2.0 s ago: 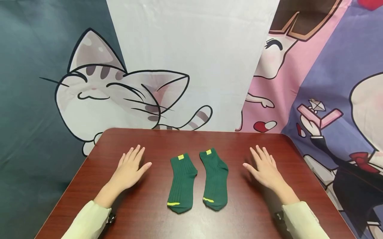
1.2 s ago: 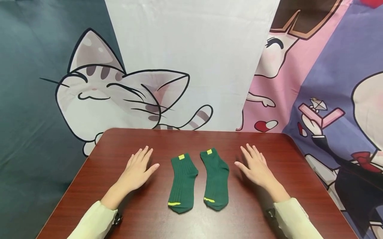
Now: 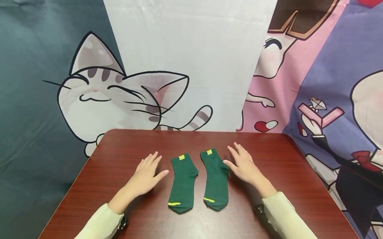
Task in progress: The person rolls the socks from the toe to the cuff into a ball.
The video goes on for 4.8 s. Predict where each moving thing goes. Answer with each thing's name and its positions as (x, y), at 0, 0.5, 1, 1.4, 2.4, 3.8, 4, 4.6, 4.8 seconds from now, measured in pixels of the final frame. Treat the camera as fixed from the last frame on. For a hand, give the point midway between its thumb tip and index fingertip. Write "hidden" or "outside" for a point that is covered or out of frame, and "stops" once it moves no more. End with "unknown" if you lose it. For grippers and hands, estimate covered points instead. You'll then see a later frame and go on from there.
left hand: (163, 164) (167, 167) (169, 170) (171, 175) (173, 188) (174, 197) stops
right hand: (226, 155) (221, 155) (215, 154) (212, 156) (199, 158) (189, 168) (189, 167) (189, 163) (191, 163)

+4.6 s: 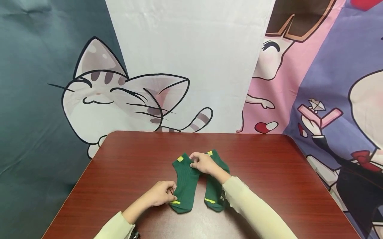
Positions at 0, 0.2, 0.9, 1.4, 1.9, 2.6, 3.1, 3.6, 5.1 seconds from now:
green sock with yellow tag: (187, 183) (188, 182) (189, 177) (194, 176) (198, 173) (204, 170) (209, 170) (214, 172) (219, 181)
left hand: (174, 198) (174, 197) (176, 192) (181, 190) (186, 189) (194, 187) (200, 187) (206, 189) (210, 194)
right hand: (189, 163) (192, 164) (196, 159) (201, 157) (204, 155) (210, 151) (214, 151) (217, 152) (222, 161)

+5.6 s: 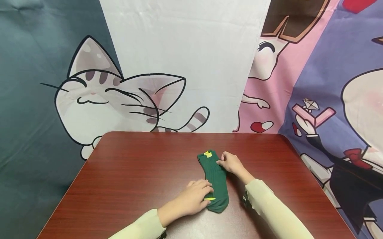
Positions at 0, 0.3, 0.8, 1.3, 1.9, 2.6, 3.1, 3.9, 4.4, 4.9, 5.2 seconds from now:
left hand: (212, 200) (214, 205) (211, 212) (211, 214) (208, 213) (208, 209) (209, 207) (212, 207) (210, 206) stops
right hand: (220, 163) (220, 164) (219, 174) (221, 197) (220, 208) (220, 210) (219, 207) (217, 207) (219, 206) stops

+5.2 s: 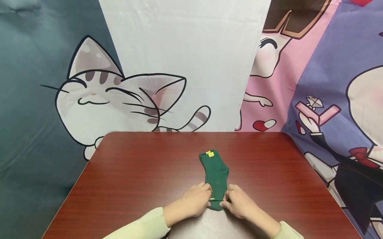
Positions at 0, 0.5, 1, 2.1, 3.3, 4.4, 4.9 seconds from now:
left hand: (210, 205) (212, 206) (215, 209) (213, 212) (214, 209) (212, 204) (211, 204)

